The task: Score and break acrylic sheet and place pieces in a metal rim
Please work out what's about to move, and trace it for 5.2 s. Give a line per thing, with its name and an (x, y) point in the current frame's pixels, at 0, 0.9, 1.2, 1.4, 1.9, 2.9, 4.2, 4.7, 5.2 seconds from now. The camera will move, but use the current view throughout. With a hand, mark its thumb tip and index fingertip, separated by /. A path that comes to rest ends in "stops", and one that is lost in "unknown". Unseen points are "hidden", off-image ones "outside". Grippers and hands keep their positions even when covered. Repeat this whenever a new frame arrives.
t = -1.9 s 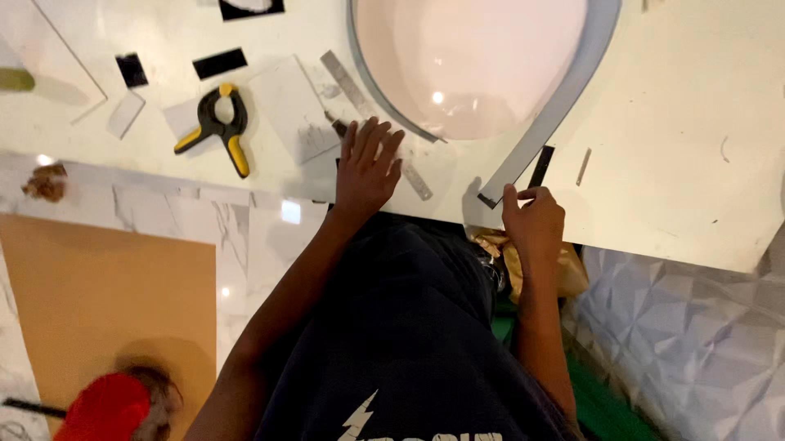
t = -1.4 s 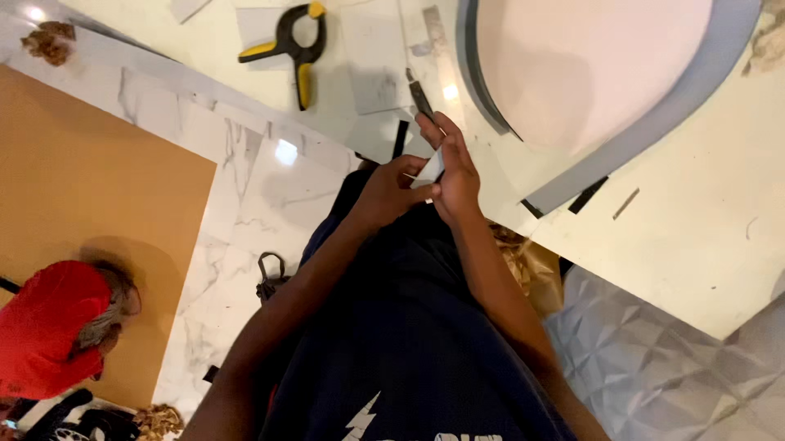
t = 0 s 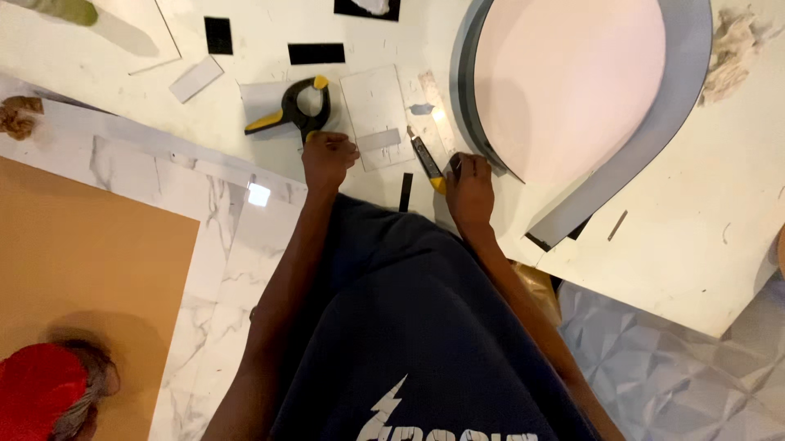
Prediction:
steel ruler: (442, 121) (442, 121) (442, 121) (444, 126) (446, 129) (463, 136) (461, 191) (433, 157) (397, 157)
small grey rectangular acrylic piece: (380, 140) (381, 130) (381, 132) (383, 129) (383, 129) (383, 123) hidden hidden (378, 129)
small grey film scrap: (421, 109) (421, 109) (421, 109) (421, 109) (421, 109) (421, 109) (443, 54) stops
left hand: (351, 145)/(348, 140) (368, 146)/(371, 136) (371, 143)/(373, 134) (372, 142)/(373, 130) (372, 140)/(373, 129) (369, 140)/(373, 124) (445, 63)/(445, 48) (436, 74)/(436, 39) (358, 113)/(365, 98)
right hand: (451, 176)/(461, 158) (462, 176)/(472, 161) (461, 175)/(472, 160) (460, 181)/(475, 162) (467, 194)/(479, 178) (482, 204)/(486, 182) (481, 238)/(486, 233) (446, 199)/(466, 191) (427, 199)/(449, 189)

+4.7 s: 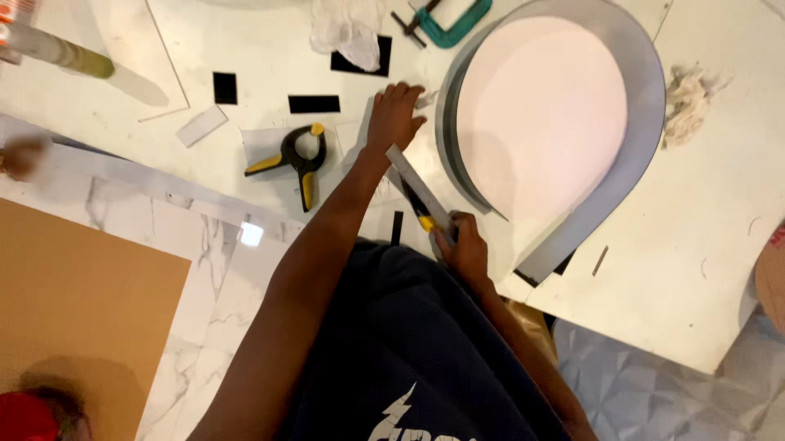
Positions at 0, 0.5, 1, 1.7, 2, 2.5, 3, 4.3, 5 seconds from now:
steel ruler: (422, 194) (387, 194) (389, 195) (405, 164) (371, 149) (370, 155) stops
left hand: (423, 119)/(423, 90) (352, 153)/(358, 140) (363, 184)/(362, 179) (357, 180)/(362, 171) (359, 178)/(364, 170) (357, 181)/(373, 164) (356, 182)/(377, 165) (352, 185)/(376, 164) (352, 188)/(373, 166)
right hand: (435, 233)/(454, 225) (417, 233)/(438, 223) (412, 231)/(428, 218) (418, 212)/(434, 199) (398, 211)/(393, 177) (396, 221)/(389, 186) stops

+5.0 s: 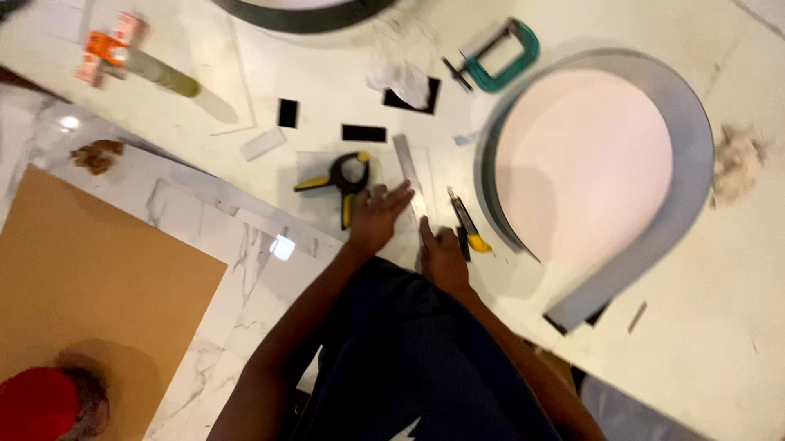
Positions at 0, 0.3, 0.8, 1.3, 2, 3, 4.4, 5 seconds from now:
yellow and black utility knife: (466, 222) (466, 222) (466, 222) (466, 222) (466, 222) (467, 219) (429, 236) (429, 239)
left hand: (389, 212)/(411, 193) (395, 208)/(410, 193) (394, 204)/(411, 194) (397, 201)/(411, 194) (404, 202)/(410, 195) (392, 206)/(417, 197) (402, 194)/(419, 192) (401, 195)/(416, 193)
right hand: (424, 249)/(423, 217) (423, 250)/(421, 217) (425, 250)/(423, 217) (424, 251)/(423, 218) (425, 252)/(423, 219) (437, 238)/(443, 219) (429, 242)/(442, 229) (429, 241)/(439, 232)

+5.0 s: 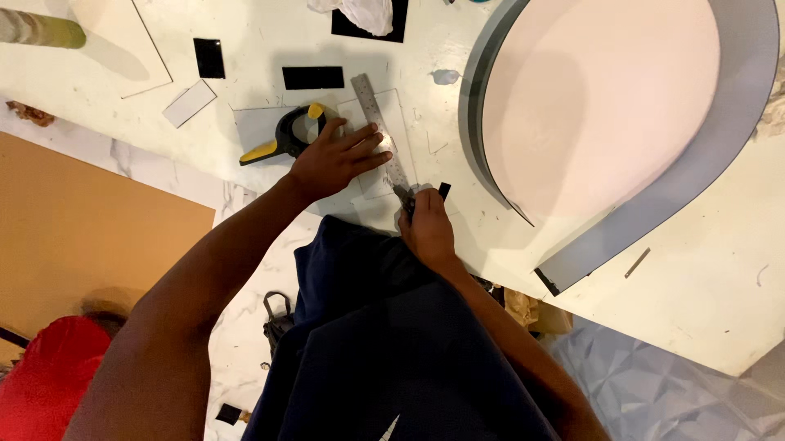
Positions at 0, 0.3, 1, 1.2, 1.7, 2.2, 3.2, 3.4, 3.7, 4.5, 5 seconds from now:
yellow and black utility knife: (406, 202) (408, 199) (402, 165) (401, 161) (400, 160) (399, 160) (403, 159) (399, 161) (400, 161) (399, 169) (399, 175)
left hand: (365, 161)/(383, 156) (365, 161)/(383, 156) (374, 167)/(388, 156) (376, 168)/(386, 156) (376, 171)/(386, 156) (376, 169)/(388, 155) stops
right hand: (404, 209)/(415, 198) (409, 210)/(418, 194) (404, 183)/(406, 152) (402, 179)/(405, 148) (401, 178)/(403, 145) (402, 181)/(404, 144) (407, 179)/(409, 144) (404, 180)/(404, 145) (405, 178)/(403, 145) (401, 182)/(404, 144) (403, 191)/(407, 154)

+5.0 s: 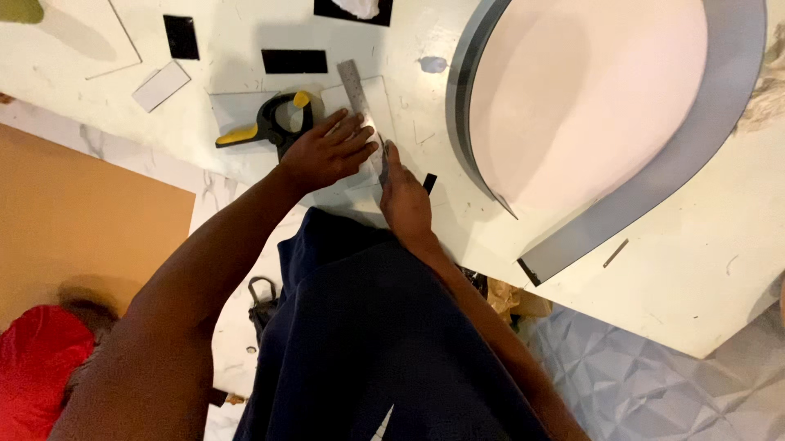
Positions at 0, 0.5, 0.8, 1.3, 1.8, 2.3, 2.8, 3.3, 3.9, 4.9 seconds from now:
steel ruler: (365, 121) (367, 128) (361, 124) (398, 106) stops
yellow and black utility knife: (385, 164) (399, 162) (397, 158) (411, 149) (381, 150) stops
left hand: (365, 155)/(372, 145) (368, 156)/(372, 148) (359, 149)/(372, 145) (350, 151)/(361, 137) (351, 153)/(364, 139) (350, 154)/(363, 139) (349, 154)/(363, 139) (357, 150)/(365, 136) (355, 151)/(365, 137) (361, 147)/(367, 131)
right hand: (389, 181)/(393, 142) (392, 175)/(403, 147) (379, 172)/(403, 150) (401, 166)/(416, 147) (387, 176)/(388, 141) (386, 172)/(384, 139) (385, 173)/(384, 139) (386, 172)/(385, 138) (386, 172)/(384, 138) (387, 180)/(386, 146)

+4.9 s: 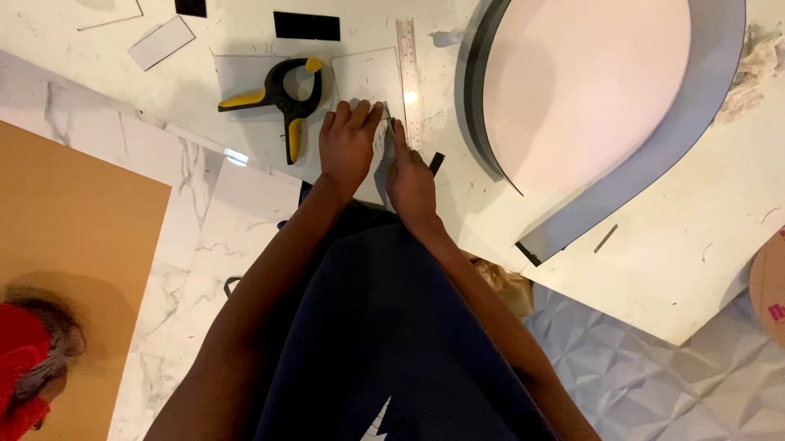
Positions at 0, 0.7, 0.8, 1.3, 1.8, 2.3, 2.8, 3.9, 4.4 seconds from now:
right hand: (396, 160)/(398, 123) (399, 153)/(401, 115) (397, 152)/(400, 115) (398, 150)/(399, 114) (402, 164)/(403, 128) (403, 153)/(402, 116) (397, 144)/(394, 107) (401, 146)/(397, 108) (406, 149)/(403, 114)

